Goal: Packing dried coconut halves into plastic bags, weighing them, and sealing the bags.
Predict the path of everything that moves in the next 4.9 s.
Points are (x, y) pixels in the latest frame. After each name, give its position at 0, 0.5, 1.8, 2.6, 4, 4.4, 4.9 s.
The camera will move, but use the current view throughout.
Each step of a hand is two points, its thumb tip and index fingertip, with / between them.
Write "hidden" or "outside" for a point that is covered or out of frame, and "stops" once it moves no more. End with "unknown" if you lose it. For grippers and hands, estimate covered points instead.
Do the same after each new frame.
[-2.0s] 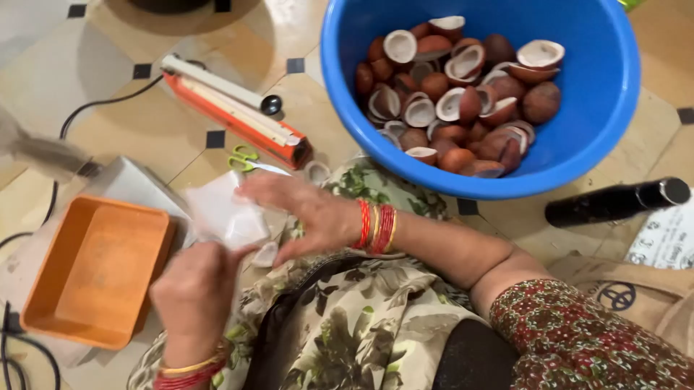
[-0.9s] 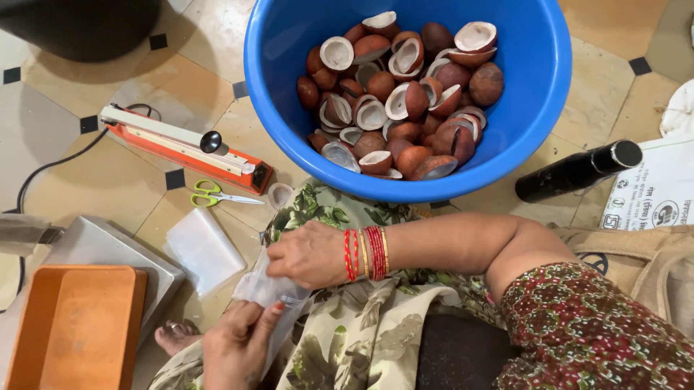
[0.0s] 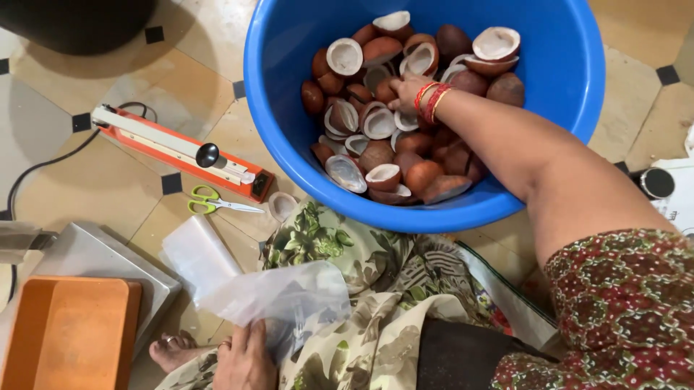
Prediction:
clear plastic bag: (284, 301) (288, 301) (287, 297) (290, 301) (289, 292) (289, 291) (290, 283)
dried coconut half with chipped rim: (393, 24) (393, 24) (393, 24) (393, 24) (393, 24) (379, 17) (312, 89)
left hand: (255, 353)/(260, 316) (256, 345)/(264, 314) (256, 343)/(265, 321) (261, 346)/(273, 320) (262, 342)/(273, 308) (260, 338)/(271, 309) (261, 333)/(270, 303)
right hand: (388, 107)/(392, 82) (369, 112)/(376, 74) (351, 107)/(368, 100) (387, 90)/(385, 92) (394, 84)/(366, 56) (387, 95)/(381, 55) (341, 89)/(318, 84)

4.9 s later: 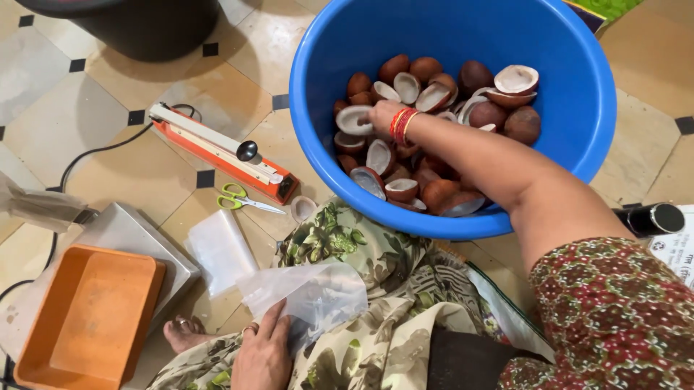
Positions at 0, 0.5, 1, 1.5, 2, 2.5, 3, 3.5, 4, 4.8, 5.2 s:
clear plastic bag: (308, 298) (305, 296) (304, 297) (303, 306) (307, 305) (316, 295) (310, 296) (310, 296) (309, 300) (258, 282) (239, 283)
dried coconut half with chipped rim: (354, 120) (358, 130) (358, 130) (358, 130) (358, 130) (358, 130) (358, 130) (358, 130) (354, 138) (413, 163) (413, 167)
oval dried coconut half: (378, 157) (378, 158) (348, 114) (356, 119) (356, 119) (356, 119) (356, 119) (353, 116) (357, 124) (416, 147) (415, 150)
reddish dried coconut half: hidden hidden hidden hidden (435, 108) (392, 154) (404, 156) (408, 162) (408, 162) (408, 178) (405, 182)
left hand: (275, 343)/(287, 314) (274, 343)/(287, 311) (273, 337)/(284, 316) (277, 342)/(287, 317) (289, 340)/(298, 311) (281, 340)/(298, 309) (279, 341)/(294, 311) (279, 339)/(293, 309) (283, 339)/(296, 309) (256, 328)/(267, 278) (186, 363)/(212, 315)
right hand: (375, 123)/(354, 116) (383, 148)/(378, 130) (358, 109)/(364, 99) (437, 74)/(437, 57) (431, 97)/(428, 80) (411, 163)/(403, 165) (414, 149)/(401, 126) (357, 114)/(366, 97) (357, 128)/(352, 101) (411, 156)/(393, 139) (413, 161)/(386, 142)

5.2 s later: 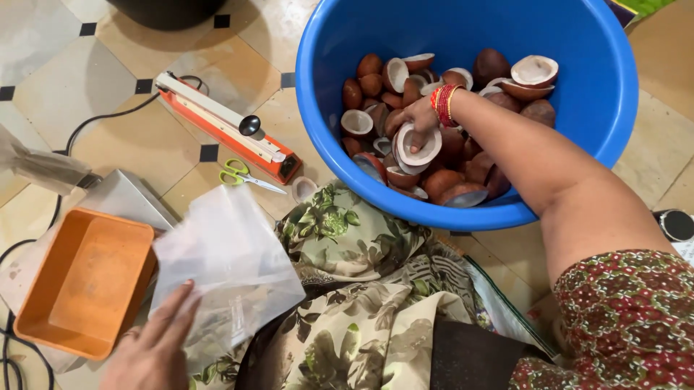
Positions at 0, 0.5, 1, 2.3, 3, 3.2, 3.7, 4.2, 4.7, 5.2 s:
clear plastic bag: (228, 265) (219, 293) (250, 308) (229, 311) (240, 270) (248, 294) (267, 284) (279, 282) (247, 304) (242, 314)
dried coconut half with chipped rim: (413, 160) (407, 150) outside hidden hidden hidden hidden hidden hidden hidden
oval dried coconut half: (418, 143) (411, 137) outside hidden hidden hidden hidden hidden hidden hidden
reddish dried coconut half: (404, 175) (403, 145) (258, 313) hidden hidden hidden hidden hidden hidden hidden
dark brown dried coconut half: (490, 66) (490, 66) (490, 66) (490, 66) (490, 66) (490, 66) (493, 52) (488, 55) (270, 270) (235, 323)
left hand: (169, 341)/(198, 296) (171, 347)/(171, 286) (242, 332)/(229, 292) (274, 328)/(248, 277) (274, 319)/(256, 269) (268, 322)/(244, 267) (258, 323)/(231, 275) (273, 320)/(242, 276) (277, 335)/(238, 280) (294, 352)/(271, 300)
right hand: (415, 154)/(389, 133) (412, 142)/(390, 122) (324, 302)/(242, 272) (278, 292)/(259, 275) (255, 294)/(244, 277) (256, 291)/(247, 275) (487, 52)/(494, 39) (473, 61)/(473, 52) (346, 247)/(322, 235) (298, 306)/(279, 306)

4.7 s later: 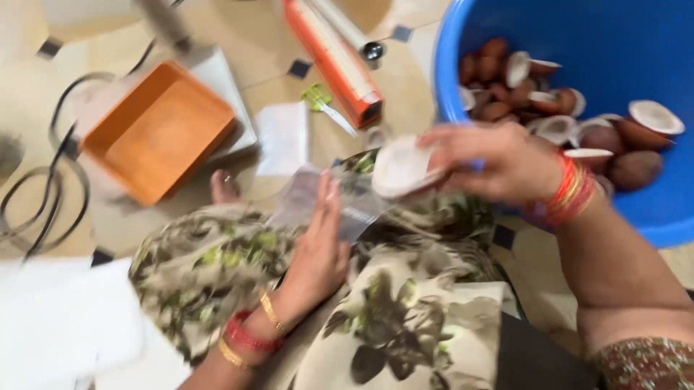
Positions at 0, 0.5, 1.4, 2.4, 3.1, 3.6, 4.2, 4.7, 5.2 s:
clear plastic bag: (325, 204) (294, 217) (287, 213) (303, 184) (301, 185) (283, 193) (268, 199) (268, 199) (274, 195)
dark brown dried coconut half: (408, 169) (291, 220) (263, 214) hidden hidden hidden hidden hidden hidden
left hand: (335, 242)/(330, 178) (340, 264)/(347, 210) (334, 262)/(339, 207) (304, 226)/(308, 176) (286, 216)/(291, 189) unknown
right hand: (445, 192)/(436, 170) (331, 238)/(315, 230) (288, 207)/(275, 199) (302, 190)/(307, 186) (527, 109)/(522, 100) (484, 184)/(485, 145) (493, 136)/(493, 114) (504, 142)/(495, 124) (464, 169)/(444, 150)

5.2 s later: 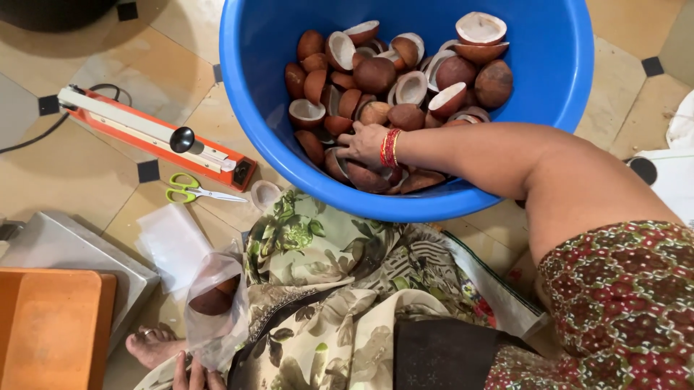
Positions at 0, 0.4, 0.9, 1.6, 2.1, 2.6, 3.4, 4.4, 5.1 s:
clear plastic bag: (216, 305) (217, 309) (219, 306) (220, 305) (219, 301) (219, 303) (223, 290) (222, 307) (176, 333)
thick-rimmed dried coconut half: (374, 74) (374, 74) (375, 73) (377, 72) (369, 82) (378, 80) (380, 82) (236, 314) (164, 334)
left hand: (211, 362)/(206, 364) (211, 363)/(207, 367) (217, 363)/(211, 367) (217, 360)/(213, 356) (213, 362)/(205, 346) (210, 361)/(207, 347) (210, 357)/(199, 343) (226, 334)/(198, 301) (119, 351)/(85, 316)
right hand: (364, 158)/(336, 153) (376, 167)/(333, 152) (388, 108)/(374, 86) (378, 85)/(380, 50) (384, 100)/(382, 97) (349, 111)/(336, 103) (380, 90)/(383, 63) (233, 305)/(202, 304) (215, 274)/(199, 265)

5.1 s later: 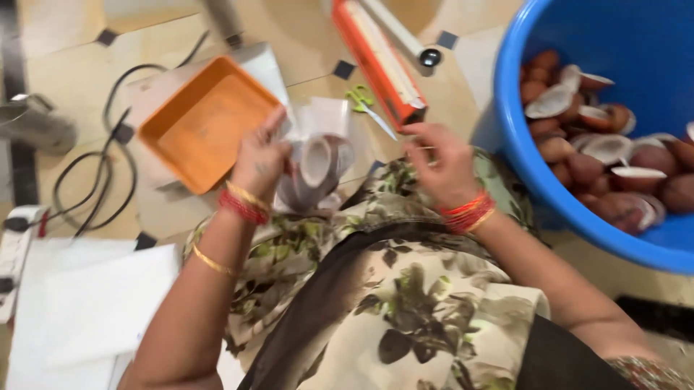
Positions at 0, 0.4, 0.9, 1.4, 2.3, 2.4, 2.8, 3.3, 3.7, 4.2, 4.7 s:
clear plastic bag: (312, 171) (239, 110) (249, 105) stops
thick-rimmed dried coconut half: (316, 161) (256, 100) (271, 110) (271, 110) (299, 119) (348, 114) (509, 130) outside outside outside hidden
small dried coconut half: hidden hidden hidden hidden hidden hidden hidden (549, 129) (599, 80) (555, 121) (587, 59)
left hand: (287, 147)/(282, 108) (247, 119)/(232, 77) (314, 177)/(315, 145) (336, 195)/(343, 179) (336, 197)/(343, 174) (334, 196)/(341, 176) (323, 189)/(328, 174) (317, 188)/(320, 175) (319, 189)/(322, 175) (317, 192)/(321, 177) (320, 194)/(327, 180)
right hand: (410, 144)/(405, 129) (401, 165)/(398, 155) (398, 168)/(394, 160) (395, 173)/(390, 164) (310, 138)/(309, 129) (358, 134)/(354, 123) (638, 143)/(636, 141) (550, 151)/(553, 118) (614, 69)/(596, 75) (548, 127)/(553, 120) (594, 53)/(595, 45)

